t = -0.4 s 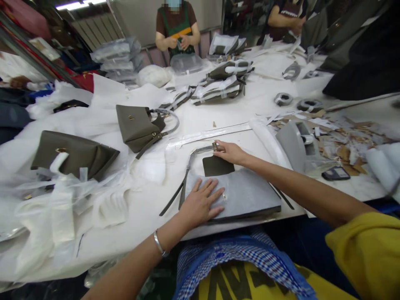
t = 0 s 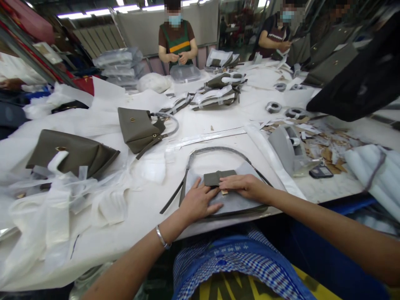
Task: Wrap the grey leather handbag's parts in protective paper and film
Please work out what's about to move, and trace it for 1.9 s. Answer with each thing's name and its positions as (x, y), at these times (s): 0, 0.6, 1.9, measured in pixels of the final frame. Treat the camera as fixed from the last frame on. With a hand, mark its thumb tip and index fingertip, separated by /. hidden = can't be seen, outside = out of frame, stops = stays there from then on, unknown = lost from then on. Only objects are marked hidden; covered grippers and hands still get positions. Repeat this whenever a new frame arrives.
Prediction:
left hand: (221, 205)/(222, 188) (218, 211)/(229, 205) (216, 214)/(231, 209)
right hand: (230, 188)/(220, 189) (230, 196)/(220, 197) (222, 195)/(222, 194)

